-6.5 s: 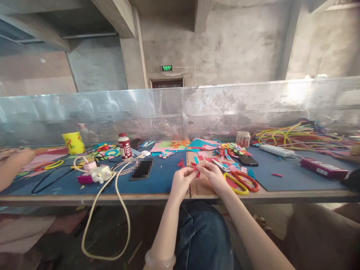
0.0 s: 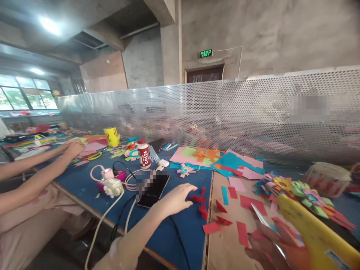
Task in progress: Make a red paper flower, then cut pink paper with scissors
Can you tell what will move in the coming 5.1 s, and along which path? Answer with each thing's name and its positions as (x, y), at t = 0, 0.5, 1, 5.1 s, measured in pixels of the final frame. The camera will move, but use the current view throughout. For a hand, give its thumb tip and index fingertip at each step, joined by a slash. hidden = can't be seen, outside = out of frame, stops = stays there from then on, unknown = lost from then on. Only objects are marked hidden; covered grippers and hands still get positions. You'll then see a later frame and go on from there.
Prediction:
folded red paper flower piece: (197, 200) (186, 199) (185, 220) (172, 209)
left hand: (192, 204)/(201, 190) (185, 197)/(188, 197) (185, 213)/(186, 218) (165, 212)/(171, 213)

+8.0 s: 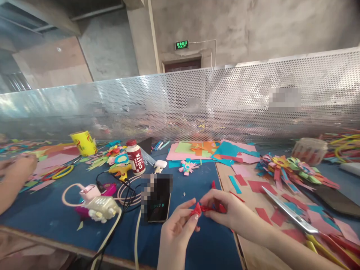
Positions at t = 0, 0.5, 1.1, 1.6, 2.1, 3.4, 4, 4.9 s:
left hand: (198, 214)/(199, 215) (197, 216)/(198, 216) (198, 219)/(198, 218) (198, 217)/(200, 218) (200, 218)/(202, 220) (201, 218)/(203, 220) (200, 217)/(201, 221) (201, 219)/(203, 223)
right hand: (207, 213)/(202, 207) (204, 222)/(199, 213) (202, 215)/(203, 215) (207, 209)/(209, 215) (206, 210)/(207, 218) (204, 211)/(206, 217) (204, 219)/(209, 224) (207, 214)/(210, 225)

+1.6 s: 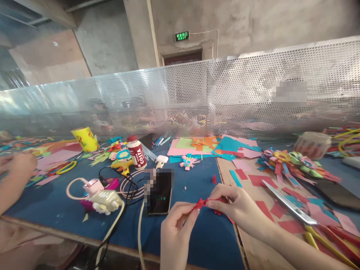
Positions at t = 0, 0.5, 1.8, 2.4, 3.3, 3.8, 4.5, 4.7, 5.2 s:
folded red paper flower piece: (200, 204) (201, 206) (201, 205) (200, 205) (200, 207) (200, 207) (202, 213) (203, 219) (207, 230)
folded red paper petal: (207, 202) (207, 204) (206, 204) (208, 205) (204, 206) (204, 206) (207, 212) (209, 220) (213, 230)
left hand: (199, 209)/(200, 211) (201, 211)/(202, 212) (201, 210)/(204, 213) (200, 210)/(201, 213) (201, 211)/(203, 215) (202, 212)/(203, 218) (198, 218)/(202, 220) (198, 227)/(202, 224) (201, 234)/(208, 233)
right hand: (207, 202)/(209, 208) (206, 203)/(207, 210) (204, 204)/(206, 210) (205, 211)/(209, 216) (207, 207)/(211, 217) (207, 207)/(210, 217) (209, 216)/(205, 216) (212, 225)/(203, 216) (218, 232)/(209, 231)

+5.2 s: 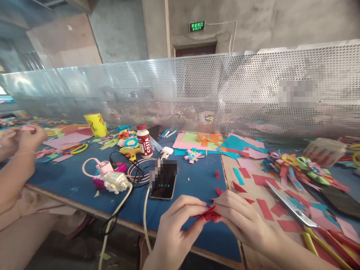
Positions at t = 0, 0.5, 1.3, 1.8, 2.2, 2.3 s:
folded red paper flower piece: (210, 214) (210, 219) (208, 201) (206, 195) (206, 199) (206, 199)
folded red paper petal: (214, 216) (215, 221) (212, 200) (209, 194) (211, 198) (212, 198)
left hand: (204, 217)/(210, 216) (203, 221)/(210, 220) (208, 204)/(210, 213) (204, 200)/(204, 212) (207, 203)/(208, 208) (207, 204)/(208, 209)
right hand: (219, 218)/(211, 216) (213, 227)/(210, 215) (213, 199)/(216, 207) (212, 198)/(210, 202) (212, 199)/(215, 207) (212, 200)/(214, 207)

